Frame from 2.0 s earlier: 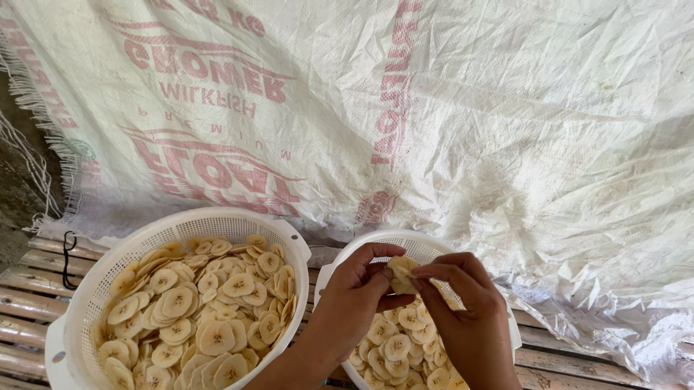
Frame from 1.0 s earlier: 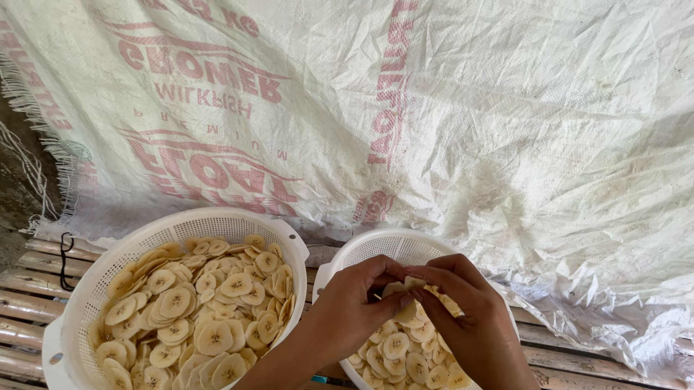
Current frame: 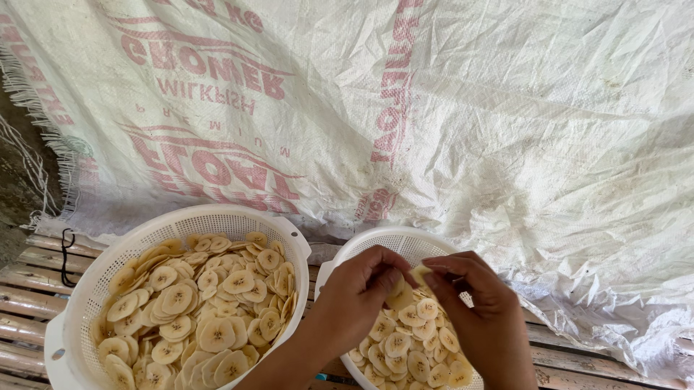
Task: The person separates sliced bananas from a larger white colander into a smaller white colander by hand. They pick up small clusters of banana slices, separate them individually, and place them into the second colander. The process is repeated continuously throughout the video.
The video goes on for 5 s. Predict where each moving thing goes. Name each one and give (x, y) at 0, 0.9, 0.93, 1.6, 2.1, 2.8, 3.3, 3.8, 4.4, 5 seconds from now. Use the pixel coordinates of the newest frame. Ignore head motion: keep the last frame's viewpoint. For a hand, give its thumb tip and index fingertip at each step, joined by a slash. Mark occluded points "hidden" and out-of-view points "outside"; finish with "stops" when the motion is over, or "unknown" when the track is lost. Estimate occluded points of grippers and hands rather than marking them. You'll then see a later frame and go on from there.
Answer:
cluster of banana slices: (408, 284) (412, 269) (412, 268) hidden hidden hidden hidden hidden hidden hidden
cluster of banana slices: (173, 301) (173, 301) (173, 301) (173, 301) (177, 282) (374, 260) (400, 251) (390, 243) (401, 253) (385, 245)
left hand: (395, 274)/(405, 274) (394, 265)/(393, 254) (391, 262)/(392, 251) (387, 269)/(372, 250) (140, 337)/(198, 296) (348, 256)/(372, 242) (378, 256)/(398, 235) (378, 251)/(382, 216) (387, 256)/(401, 230) (368, 248)/(377, 227)
right hand: (430, 281)/(428, 265) (439, 281)/(436, 265) (442, 279)/(439, 264) (445, 273)/(437, 259) (464, 262)/(456, 251) (411, 292)/(409, 261) (416, 294)/(426, 283) (465, 278)/(462, 264) (411, 284)/(411, 252) (479, 258)/(481, 244)

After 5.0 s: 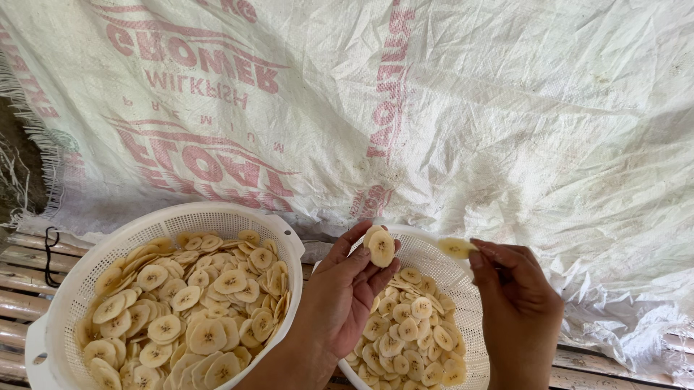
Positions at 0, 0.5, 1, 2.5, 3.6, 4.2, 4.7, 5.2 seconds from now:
cluster of banana slices: (380, 246) (400, 255) (378, 241) (416, 272) hidden hidden hidden hidden
cluster of banana slices: hidden hidden hidden hidden (166, 277) (355, 271) (374, 227) (412, 252)
left hand: (362, 249)/(371, 228) (383, 260)/(398, 244) (361, 243)/(371, 230) (399, 269)/(396, 257) (162, 288)/(169, 263) (345, 271)/(352, 267) (364, 239)/(380, 215) (402, 280)/(416, 234)
right hand: (473, 259)/(474, 244) (397, 281)/(400, 250) (477, 261)/(472, 252) (435, 275)/(431, 250) (457, 255)/(450, 241) (383, 309)/(375, 281) (463, 264)/(457, 235) (413, 276)/(411, 245)

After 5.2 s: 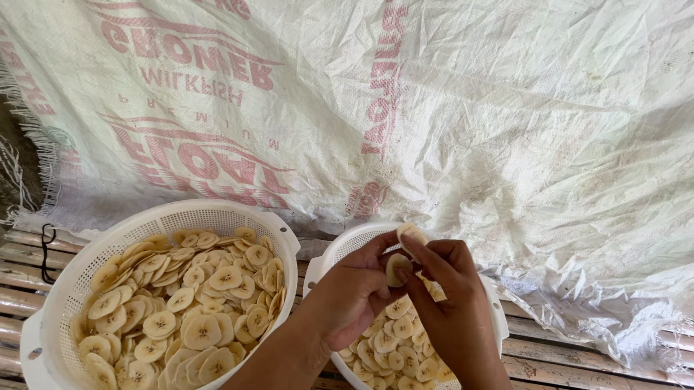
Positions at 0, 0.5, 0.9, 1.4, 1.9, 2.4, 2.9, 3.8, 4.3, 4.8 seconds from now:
cluster of banana slices: (406, 251) (383, 226) (401, 237) (392, 230) (429, 253) (430, 255) (410, 243) hidden hidden hidden
left hand: (395, 279)/(410, 233) (364, 227)/(381, 219) (386, 245)/(403, 238) (382, 238)/(394, 229) (416, 273)/(418, 254) (413, 275)/(420, 251) (382, 250)/(375, 241) (221, 257)/(228, 238) (249, 283)/(239, 247) (251, 282)/(256, 267)
right hand: (406, 275)/(404, 244) (441, 259)/(441, 240) (417, 262)/(414, 243) (443, 256)/(443, 232) (428, 266)/(432, 237) (432, 270)/(439, 238) (429, 261)/(435, 238) (439, 262)/(426, 247) (438, 263)/(427, 246) (434, 267)/(422, 253)

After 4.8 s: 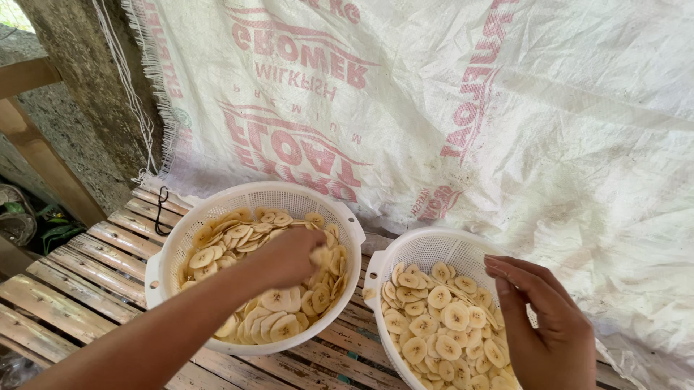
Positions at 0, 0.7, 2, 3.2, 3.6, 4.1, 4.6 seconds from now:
cluster of banana slices: (322, 256) (426, 275) (403, 266) (417, 262) (416, 258) (400, 246) (416, 261)
left hand: (317, 265)/(322, 253) (402, 264)/(428, 256) (408, 276)/(411, 249) (401, 270)/(419, 241) (400, 273)/(416, 240) (401, 266)/(396, 226) (416, 281)/(416, 243)
right hand: (502, 284)/(492, 266) (421, 309)/(426, 270) (447, 286)/(442, 272) (418, 298)/(418, 272) (422, 295)/(421, 271) (448, 281)/(445, 266) (470, 278)/(465, 267)

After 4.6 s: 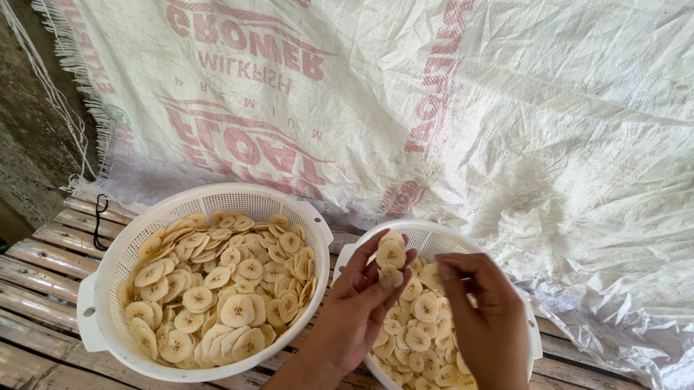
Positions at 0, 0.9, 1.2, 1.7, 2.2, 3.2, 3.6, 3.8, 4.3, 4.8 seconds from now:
cluster of banana slices: (390, 257) (380, 243) (408, 265) (395, 261) (415, 282) (432, 288) hidden hidden hidden hidden
cluster of large banana slices: (241, 311) (241, 311) (241, 311) (241, 311) (241, 311) (241, 311) (241, 311) (247, 310) (254, 310) (266, 212)
left hand: (391, 278)/(389, 237) (363, 256)/(376, 228) (399, 287)/(409, 250) (383, 264)/(396, 248) (400, 282)/(405, 275) (403, 293)/(413, 279) (275, 257)/(280, 239) (258, 310)/(251, 274) (264, 319)/(262, 298) (255, 192)/(269, 191)
right hand: (444, 271)/(439, 259) (468, 268)/(461, 259) (397, 283)/(416, 262) (440, 280)/(434, 263) (437, 281)/(431, 265) (440, 285)/(431, 265) (492, 267)/(481, 256) (495, 266)/(485, 257) (487, 264)/(477, 254) (445, 273)/(438, 257)

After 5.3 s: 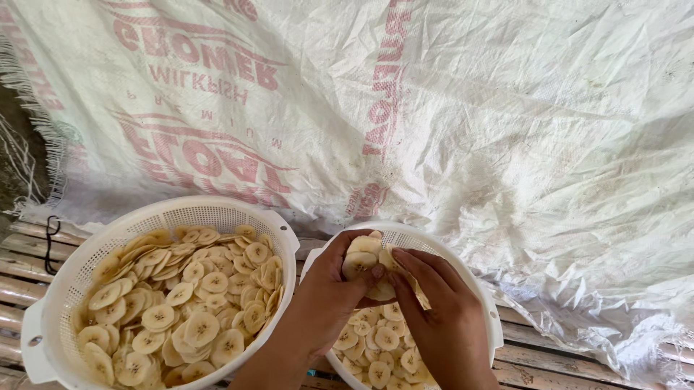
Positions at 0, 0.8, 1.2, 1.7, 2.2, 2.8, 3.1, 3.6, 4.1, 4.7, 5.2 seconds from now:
cluster of large banana slices: (369, 264) (378, 257) (367, 245) (358, 238) (367, 243) (363, 236) (369, 240) (367, 238) (362, 236) (390, 248) (389, 244)
left hand: (382, 265)/(383, 238) (395, 257)/(394, 237) (370, 239)/(375, 224) (354, 231)/(365, 217) (372, 267)/(379, 220) (363, 260)/(369, 214) (369, 258)/(379, 218) (376, 259)/(376, 216) (373, 255)/(375, 221) (371, 243)/(397, 237) (377, 242)/(391, 228)
right hand: (397, 278)/(398, 251) (426, 267)/(425, 245) (412, 284)/(405, 256) (446, 254)/(439, 237) (403, 280)/(397, 262) (418, 268)/(412, 249) (397, 277)/(389, 256) (442, 254)/(444, 235) (443, 263)/(448, 245) (396, 275)/(396, 252) (457, 252)/(452, 242)

